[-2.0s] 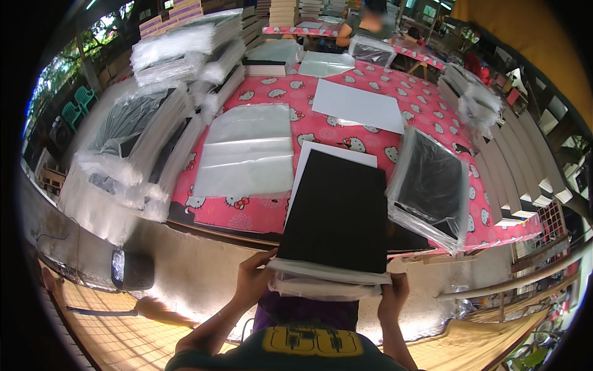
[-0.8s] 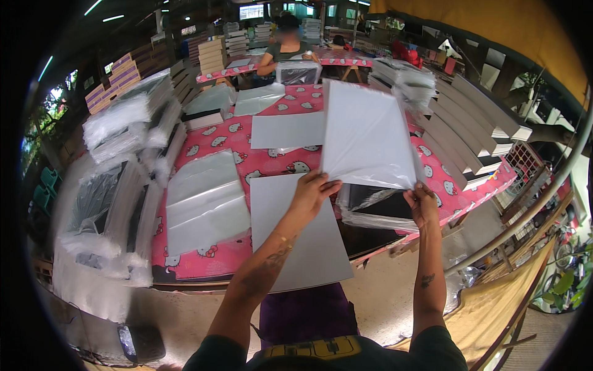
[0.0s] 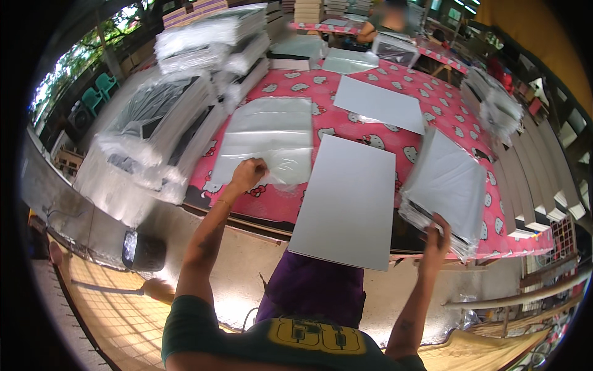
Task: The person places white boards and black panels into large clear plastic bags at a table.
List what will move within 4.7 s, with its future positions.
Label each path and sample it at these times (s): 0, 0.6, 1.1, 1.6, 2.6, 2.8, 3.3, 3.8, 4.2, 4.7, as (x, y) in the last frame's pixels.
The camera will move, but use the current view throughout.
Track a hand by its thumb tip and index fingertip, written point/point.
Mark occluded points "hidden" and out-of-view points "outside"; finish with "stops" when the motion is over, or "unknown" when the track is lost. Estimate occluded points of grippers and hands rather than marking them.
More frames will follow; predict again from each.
black and white board: (347, 198) (347, 198) (347, 198) (347, 198) (347, 198) (347, 198) (347, 198) (347, 198) (351, 203) (368, 220)
clear plastic bag: (267, 142) (304, 194) (386, 202) (350, 196) (330, 219) (352, 236) (370, 249) (333, 263) (340, 264) (357, 256)
clear plastic bag: hidden (279, 173) (218, 113) (265, 150) stops
left hand: (265, 170)/(263, 167) (318, 186)/(316, 185) (178, 120)/(180, 118) (340, 185)/(338, 185) (276, 202)/(292, 183) (310, 206)/(322, 197) (310, 256)/(298, 253) (287, 252)/(290, 244) (285, 255)/(293, 248) (242, 204)/(258, 184)
right hand: (433, 225)/(434, 216) (328, 190)/(325, 186) (462, 204)/(450, 195) (366, 196)/(364, 189) (414, 235)/(406, 233) (403, 251)/(392, 242) (416, 259)/(388, 251) (384, 278)/(386, 264) (390, 274)/(390, 263) (453, 259)/(451, 225)

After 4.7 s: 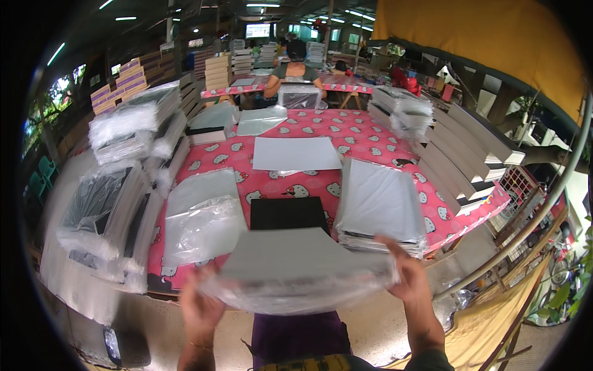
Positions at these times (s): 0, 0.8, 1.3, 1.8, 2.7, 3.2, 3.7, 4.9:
black and white board: (295, 260) (280, 173) (375, 173) (381, 200) (375, 205) stops
clear plastic bag: (298, 289) (278, 173) (373, 175) (380, 203) (375, 207) stops
clear plastic bag: (206, 227) (206, 227) (206, 227) (206, 227) (209, 229) (203, 226) (235, 248) (280, 232)
left hand: (198, 277)/(206, 258) (239, 227)/(240, 229) (323, 194)/(326, 195) (330, 229)/(328, 220) (210, 236)/(200, 224) (195, 220)/(194, 215) (254, 247)/(251, 246) (276, 238)/(272, 236)
right hand: (393, 263)/(379, 237) (319, 218)/(320, 214) (408, 214)/(403, 214) (387, 240)/(398, 228) (229, 267)/(222, 244) (214, 243)/(218, 228) (265, 243)/(259, 245) (308, 245)/(306, 243)

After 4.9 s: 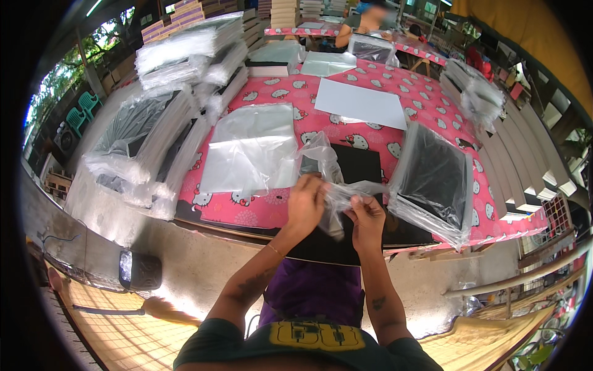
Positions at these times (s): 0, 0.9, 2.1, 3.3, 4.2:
black and white board: (341, 209) (341, 209) (341, 209) (344, 212) (361, 123)
clear plastic bag: (332, 181) (332, 191) (364, 266) (343, 274) (363, 120)
left hand: (326, 186)/(322, 182) (269, 183)/(264, 176) (283, 273)/(291, 270) (293, 269)/(291, 254) (310, 142)/(309, 136)
right hand: (358, 201)/(356, 199) (389, 221)/(402, 222) (420, 251)/(405, 251) (398, 268)/(402, 263) (397, 180)/(392, 181)

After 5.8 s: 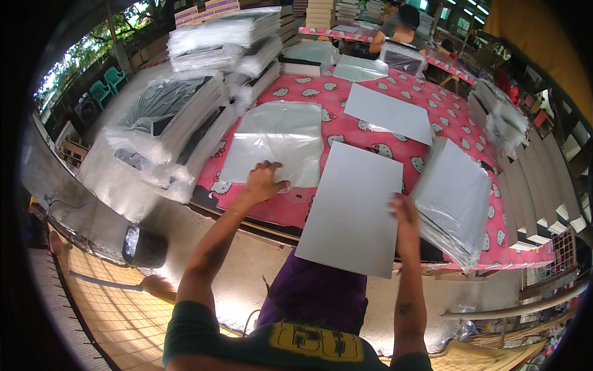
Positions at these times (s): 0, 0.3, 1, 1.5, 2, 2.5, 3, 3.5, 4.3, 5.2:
black and white board: (354, 206) (354, 206) (354, 206) (354, 206) (354, 206) (354, 206) (354, 206) (354, 206) (354, 206) (367, 232)
clear plastic bag: (276, 147) (305, 181) (424, 211) (351, 199) (341, 211) (343, 245) (367, 237) (351, 232) (346, 260) (344, 276)
clear plastic bag: hidden (283, 162) (179, 109) (277, 149) stops
left hand: (285, 174)/(284, 165) (307, 186)/(305, 181) (226, 132)/(226, 124) (337, 182)/(335, 185) (315, 184)/(311, 182) (341, 239)/(346, 233) (321, 208)/(316, 211) (316, 173)/(333, 181) (287, 237)/(296, 225) (265, 240)/(277, 213)
right hand: (402, 204)/(401, 199) (334, 178)/(325, 178) (493, 227)/(488, 214) (377, 205)/(374, 200) (380, 230)/(378, 222) (348, 264)/(341, 253) (451, 240)/(429, 245) (384, 278)/(384, 271) (408, 293)/(399, 274) (435, 292)/(430, 268)

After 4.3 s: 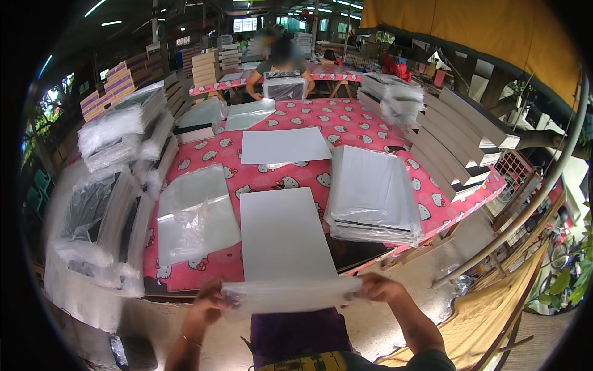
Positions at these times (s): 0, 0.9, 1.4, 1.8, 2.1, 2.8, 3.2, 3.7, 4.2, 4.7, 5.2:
black and white board: (285, 237) (283, 265) (256, 170) (289, 157) (372, 178) (358, 193) (363, 197) stops
clear plastic bag: (291, 294) (292, 305) (254, 171) (291, 160) (373, 181) (357, 196) (362, 200) stops
clear plastic bag: (190, 225) (190, 225) (190, 225) (190, 225) (190, 225) (188, 231) (242, 218) (254, 222) (276, 238) (275, 212) (282, 268)
left hand: (227, 297)/(229, 284) (206, 307)/(204, 281) (210, 230)/(213, 227) (246, 204)/(245, 201) (328, 195)/(331, 196) (212, 218)/(198, 204) (247, 230)/(249, 222) (286, 249)/(280, 240) (242, 244)/(246, 240) (233, 222)/(225, 208) (247, 275)/(249, 272)
right hand: (362, 294)/(344, 282) (376, 283)/(361, 266) (317, 206)/(311, 207) (336, 198)/(342, 189) (410, 203)/(408, 198) (384, 210)/(394, 200) (254, 238)/(250, 236) (283, 226)/(282, 224) (294, 236)/(288, 225) (328, 219)/(330, 210) (343, 260)/(333, 264)

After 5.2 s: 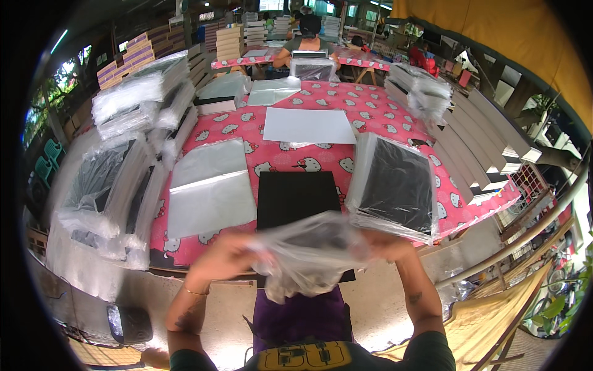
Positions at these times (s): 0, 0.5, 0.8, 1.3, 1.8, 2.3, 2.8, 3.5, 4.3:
black and white board: (298, 206) (298, 206) (298, 206) (302, 232) (290, 168) (298, 154) (406, 171) (387, 185) (388, 182)
clear plastic bag: (304, 252) (316, 253) (295, 287) (306, 298) (288, 147) (298, 149) (405, 173) (388, 188) (388, 184)
clear plastic bag: (210, 187) (210, 187) (210, 187) (210, 187) (210, 187) (210, 187) (210, 187) (210, 192) (248, 220)
left hand: (267, 257)/(269, 254) (257, 258)/(261, 262) (243, 292)/(247, 283) (250, 293)/(250, 278) (212, 168)/(213, 161) (249, 199)/(252, 201) (365, 191)/(366, 197) (212, 218)/(213, 217) (154, 175)/(154, 175)
right hand: (366, 250)/(353, 253) (387, 234)/(365, 234) (350, 288)/(345, 277) (363, 289)/(361, 275) (379, 167)/(369, 160) (351, 207)/(347, 208) (443, 218)/(438, 218) (409, 229)/(408, 222) (335, 198)/(330, 197)

